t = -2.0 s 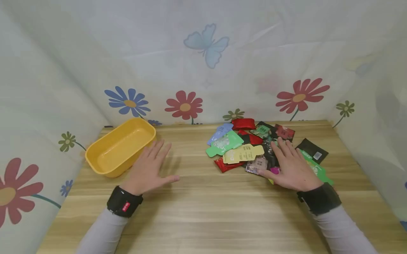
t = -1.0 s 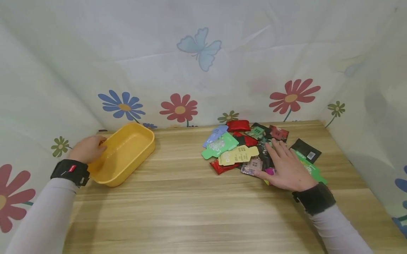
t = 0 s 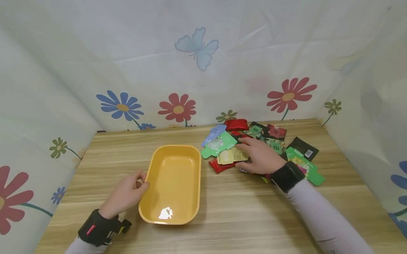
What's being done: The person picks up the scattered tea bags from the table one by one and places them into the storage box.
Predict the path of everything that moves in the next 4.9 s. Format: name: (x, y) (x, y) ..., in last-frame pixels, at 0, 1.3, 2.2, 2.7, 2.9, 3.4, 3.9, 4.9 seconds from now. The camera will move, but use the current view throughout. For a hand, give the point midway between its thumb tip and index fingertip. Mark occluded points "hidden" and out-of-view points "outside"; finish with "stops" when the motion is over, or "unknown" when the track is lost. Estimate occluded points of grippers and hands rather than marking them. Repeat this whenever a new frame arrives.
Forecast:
yellow plastic storage box: (172, 184) (201, 203) stops
pale yellow bottle-shaped tea packet: (233, 155) (225, 156) (193, 178) stops
mint green bottle-shaped tea packet: (219, 145) (219, 145) (219, 145) (219, 145) (219, 145) (212, 146) (214, 145) (198, 179)
left hand: (152, 181) (180, 189) stops
right hand: (238, 155) (229, 158) (215, 151) (217, 142) (215, 144) (218, 144) (221, 144) (201, 178)

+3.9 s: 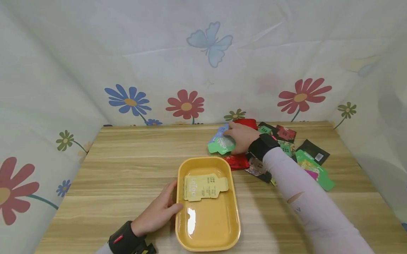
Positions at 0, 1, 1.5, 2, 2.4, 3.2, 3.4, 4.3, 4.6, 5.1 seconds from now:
mint green bottle-shaped tea packet: (223, 145) (206, 179) (203, 191) stops
magenta tea packet: (312, 175) (312, 175) (312, 175) (312, 175) (290, 179) (285, 177) (265, 176) (205, 194) (204, 218) (204, 218)
right hand: (228, 143) (210, 179) (226, 171) (275, 171) (290, 177) (286, 177) (267, 175) (208, 193) (220, 159) (224, 134)

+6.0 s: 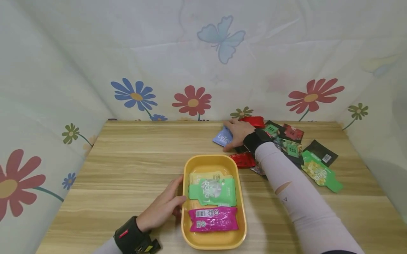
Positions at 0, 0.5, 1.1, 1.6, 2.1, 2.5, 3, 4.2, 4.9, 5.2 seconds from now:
blue LeTea packet: (224, 137) (223, 139) (226, 140) (221, 152) (207, 175) (207, 190) stops
red foil tea packet: (243, 161) (243, 161) (243, 161) (243, 161) (243, 161) (243, 161) (243, 161) (240, 162) (241, 157) (243, 148)
right hand: (226, 136) (225, 139) (228, 138) (220, 158) (206, 183) (204, 183) (237, 156) (236, 162) (241, 158) (241, 152)

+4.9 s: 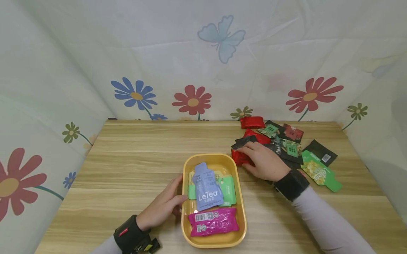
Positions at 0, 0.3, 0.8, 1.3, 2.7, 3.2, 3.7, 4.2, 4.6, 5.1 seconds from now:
red foil tea packet: (241, 157) (242, 148) (218, 157) (211, 174) stops
red foil tea packet: (252, 122) (252, 122) (252, 122) (252, 122) (247, 124) (246, 125) (239, 126) (222, 157) (221, 180) (215, 199)
right hand: (241, 158) (241, 151) (218, 158) (230, 145) (251, 124) (251, 124) (242, 127) (225, 157) (220, 180) (244, 150)

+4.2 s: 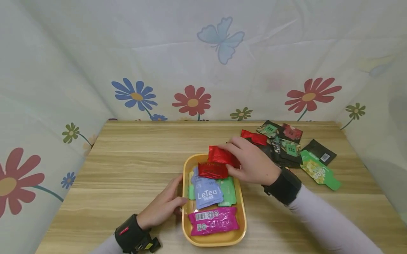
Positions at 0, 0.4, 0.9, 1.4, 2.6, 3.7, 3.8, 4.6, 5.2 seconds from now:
red foil tea packet: (223, 157) (221, 179) (218, 197) stops
red foil tea packet: (254, 138) (254, 138) (254, 138) (254, 138) (253, 133) (225, 164) (223, 167) (215, 182) (215, 182)
right hand: (225, 157) (221, 179) (244, 150) (255, 138) (256, 135) (227, 164) (226, 168) (251, 143) (252, 153)

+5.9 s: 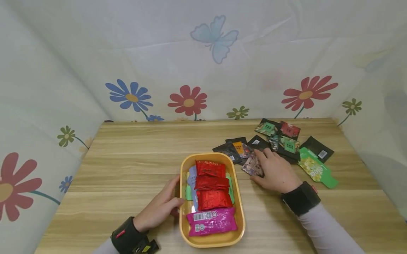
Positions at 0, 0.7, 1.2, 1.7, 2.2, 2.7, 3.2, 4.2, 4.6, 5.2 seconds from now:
black tea packet with pink floral print: (254, 165) (261, 161) (227, 204) (211, 222) stops
black tea packet with barcode: hidden hidden (258, 157) (258, 157) (258, 157) (258, 157) (259, 160) (262, 163) (240, 185) (219, 214)
right hand: (254, 163) (259, 162) (223, 203) (225, 201) (250, 157) (254, 158) (256, 163) (257, 163) (236, 187) (221, 213)

